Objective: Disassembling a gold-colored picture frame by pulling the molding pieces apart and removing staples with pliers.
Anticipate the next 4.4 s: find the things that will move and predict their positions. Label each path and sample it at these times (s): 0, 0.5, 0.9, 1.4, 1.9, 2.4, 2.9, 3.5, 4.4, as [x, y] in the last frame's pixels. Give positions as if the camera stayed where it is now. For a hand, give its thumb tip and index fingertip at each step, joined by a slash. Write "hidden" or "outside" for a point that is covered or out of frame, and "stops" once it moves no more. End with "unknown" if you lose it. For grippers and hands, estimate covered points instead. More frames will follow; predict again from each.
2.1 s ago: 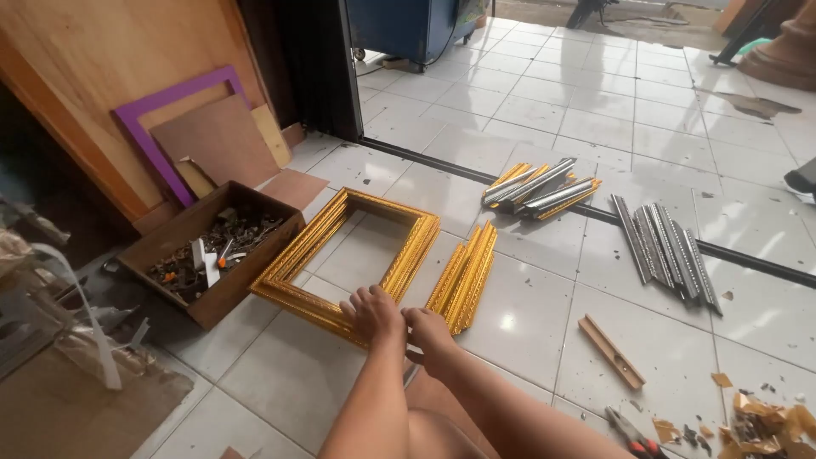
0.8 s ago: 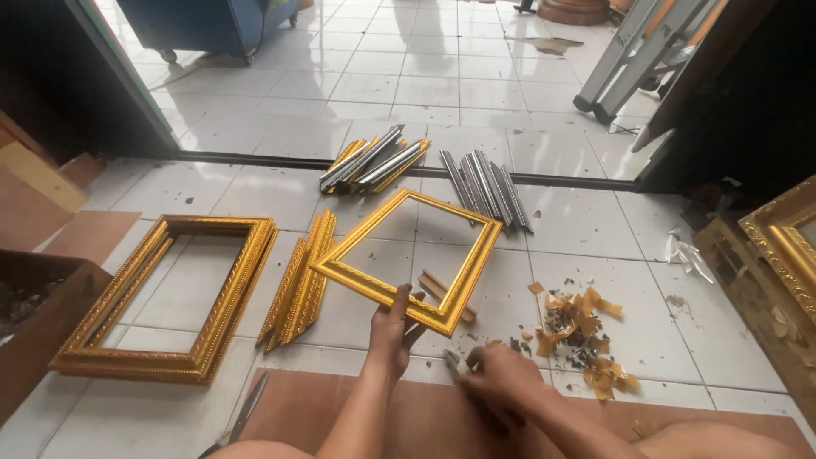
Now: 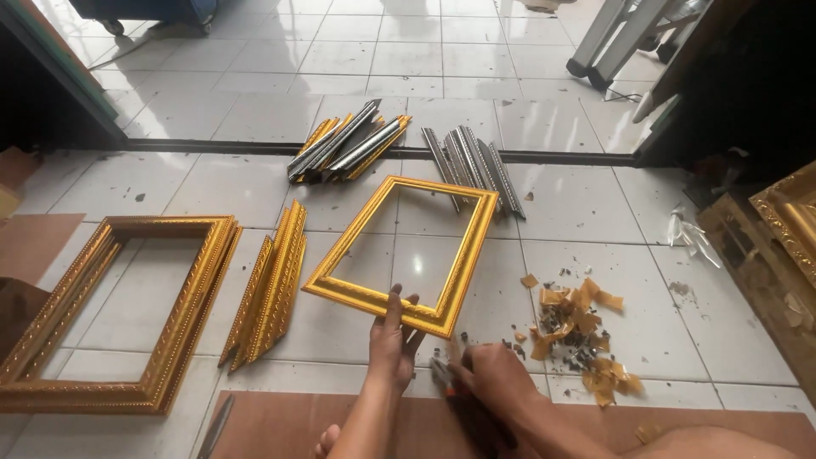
small gold picture frame: [402, 255] [396, 267] [379, 269] [415, 213] [398, 232] [410, 266] [435, 257] [438, 257] [433, 263]
wooden stick: [456, 351] [442, 343] [429, 337] [429, 337] [429, 337] [453, 348] [449, 316] stops
bunch of dark gray molding strips: [473, 171] [473, 171] [473, 171] [495, 163] [503, 159] stops
left hand: [394, 295]/[399, 289] [390, 310]/[393, 302] [351, 304]/[364, 297] [353, 217]/[357, 219] [353, 269]/[361, 267] [378, 305]/[384, 307] [410, 294]/[410, 298] [445, 286]/[433, 299] [432, 288]/[416, 321]
right hand: [449, 366]/[465, 376] [434, 357]/[456, 375] [468, 302]/[447, 314] [432, 255]/[421, 258] [468, 273]/[445, 285] [453, 359]/[465, 362] [455, 362]/[462, 355] [446, 272]/[460, 291] [494, 266]/[527, 268]

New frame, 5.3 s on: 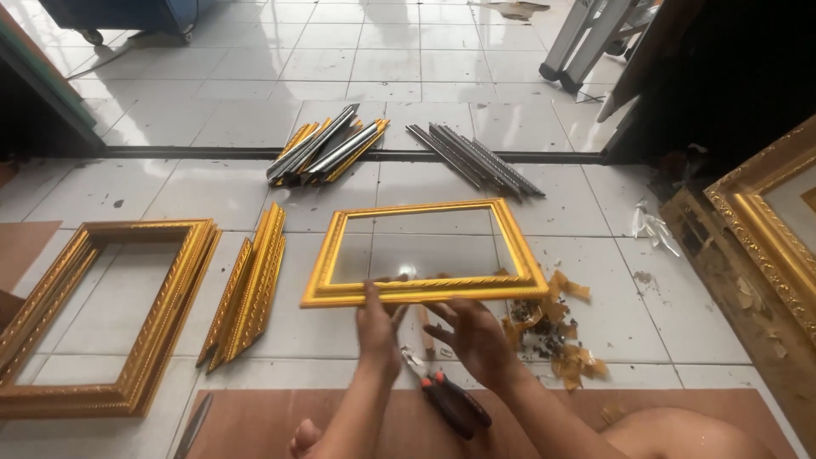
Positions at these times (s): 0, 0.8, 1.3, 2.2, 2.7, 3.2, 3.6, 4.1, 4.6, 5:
small gold picture frame: [421, 252] [422, 254] [404, 238] [414, 256] [414, 252] [414, 254] [412, 238] [402, 251] [394, 255] [397, 258]
left hand: [364, 282]/[389, 281] [366, 276]/[386, 275] [331, 284]/[357, 274] [406, 276]/[399, 287] [418, 286]/[401, 321] [386, 293]/[373, 283] [351, 261]/[374, 290] [335, 287]/[338, 284] [374, 263]/[351, 261] [371, 273]/[354, 269]
right hand: [450, 302]/[441, 296] [534, 277]/[490, 286] [458, 305]/[452, 294] [421, 275]/[431, 284] [425, 285]/[443, 307] [462, 276]/[484, 277] [439, 250]/[440, 252] [511, 249]/[492, 257] [478, 306]/[469, 303] [443, 334]/[435, 332]

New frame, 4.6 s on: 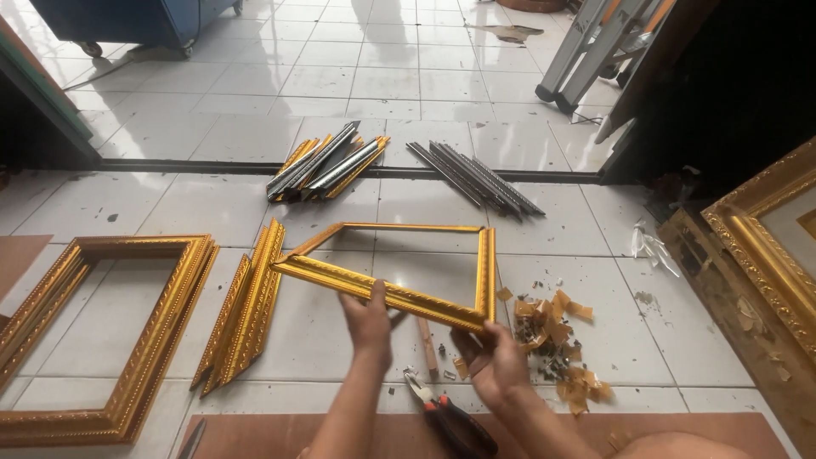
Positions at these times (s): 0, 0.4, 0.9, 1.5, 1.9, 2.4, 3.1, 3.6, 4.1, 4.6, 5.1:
small gold picture frame: [398, 272] [401, 275] [407, 268] [406, 266] [409, 267] [405, 271] [396, 268] [409, 264] [406, 260] [431, 254] [403, 267]
left hand: [378, 279]/[354, 276] [374, 289]/[356, 284] [387, 303]/[348, 290] [391, 300]/[342, 286] [414, 297]/[398, 315] [415, 300]/[404, 325] [371, 306]/[393, 321] [288, 311]/[332, 304] [379, 312]/[382, 309] [349, 286]/[370, 278] [368, 299]/[377, 295]
right hand: [483, 325]/[473, 321] [446, 353]/[438, 351] [437, 335]/[435, 358] [418, 294]/[433, 309] [423, 307]/[447, 333] [429, 315]/[451, 335] [419, 288]/[411, 298] [498, 285]/[490, 292] [432, 289]/[431, 299] [457, 276]/[464, 289] [472, 308]/[450, 321]

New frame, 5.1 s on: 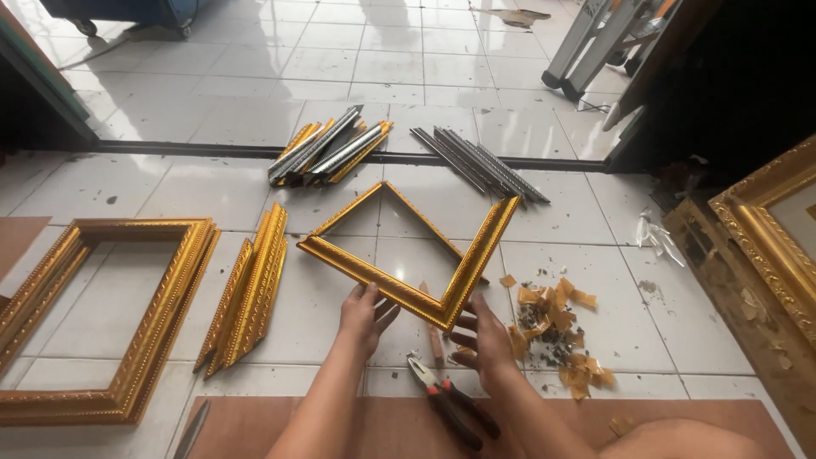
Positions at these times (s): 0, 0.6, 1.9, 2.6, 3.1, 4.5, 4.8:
small gold picture frame: [408, 252] [405, 261] [400, 269] [399, 258] [402, 257] [402, 296] [415, 264]
left hand: [373, 284]/[382, 281] [382, 291]/[351, 277] [418, 299]/[404, 323] [423, 288]/[406, 315] [423, 290]/[407, 321] [392, 324]/[400, 328] [411, 313]/[423, 337]
right hand: [478, 293]/[455, 307] [466, 292]/[471, 299] [418, 297]/[429, 309] [428, 286]/[450, 305] [436, 287]/[451, 306] [445, 340]/[444, 344] [443, 339]/[441, 352]

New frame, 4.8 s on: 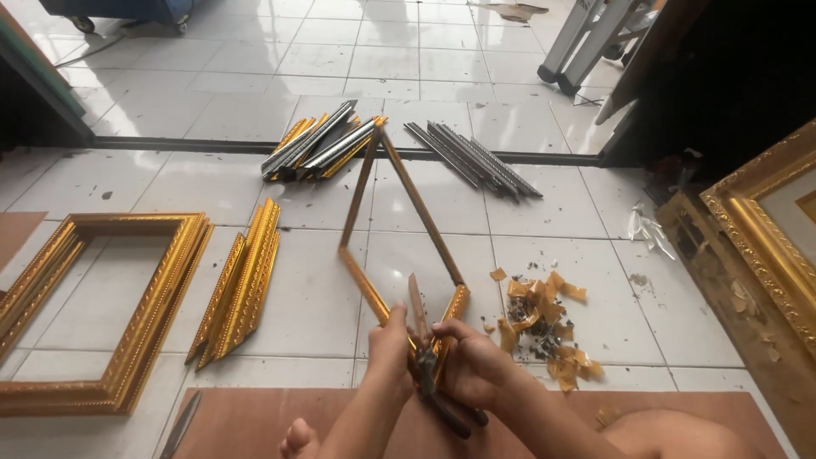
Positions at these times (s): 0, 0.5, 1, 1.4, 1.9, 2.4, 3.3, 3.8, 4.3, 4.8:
small gold picture frame: [403, 255] [389, 228] [405, 243] [401, 260] [433, 279] [417, 276] [422, 277] [394, 297] [381, 277] [333, 297]
gold molding strip: hidden hidden hidden hidden hidden hidden [440, 215] [523, 242] [463, 275] [421, 316]
left hand: [398, 304]/[411, 328] [369, 280]/[369, 296] [363, 296]/[358, 318] [359, 296]/[357, 305] [431, 306]/[421, 324] [459, 350]/[448, 313] [425, 339]/[437, 324] [375, 351]/[392, 318] [395, 288]/[397, 298] [362, 326]/[317, 312]
right hand: [431, 329]/[427, 342] [463, 305]/[462, 306] [459, 277]/[474, 272] [454, 265]/[477, 256] [464, 288]/[472, 290] [441, 287]/[424, 304] [450, 279]/[455, 268] [549, 254]/[547, 268] [473, 261]/[454, 284] [428, 322]/[430, 311]

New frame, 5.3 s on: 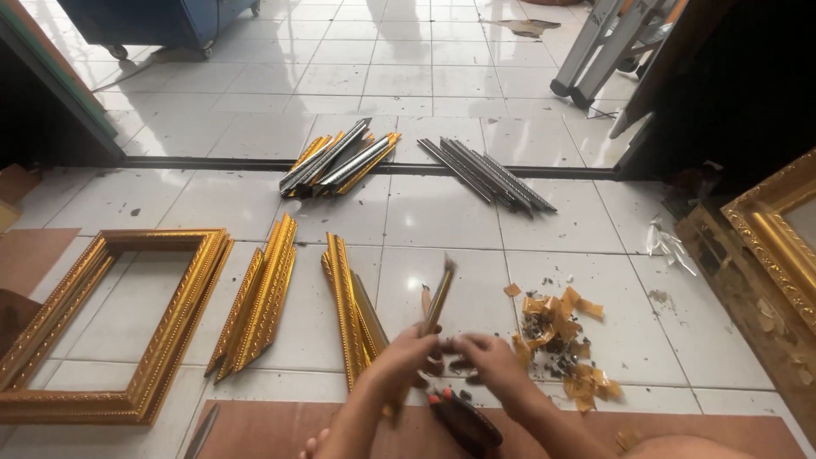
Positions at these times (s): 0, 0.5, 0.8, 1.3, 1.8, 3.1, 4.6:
gold molding strip: [431, 319] [439, 331] [426, 297] [407, 308] [436, 314] [468, 322] [415, 313]
scrap of brown tape: hidden hidden hidden [435, 345] [527, 276] hidden hidden
left hand: [444, 348]/[449, 348] [424, 348]/[412, 350] [406, 292]/[349, 290] [394, 305]/[411, 302] [429, 310]/[448, 309] [437, 355]/[450, 335] [422, 327]/[408, 331]
right hand: [453, 345]/[439, 352] [482, 311]/[476, 320] [468, 309]/[452, 319] [454, 322]/[422, 323] [542, 269]/[544, 268] [540, 271]/[515, 302] [561, 322]/[562, 288]

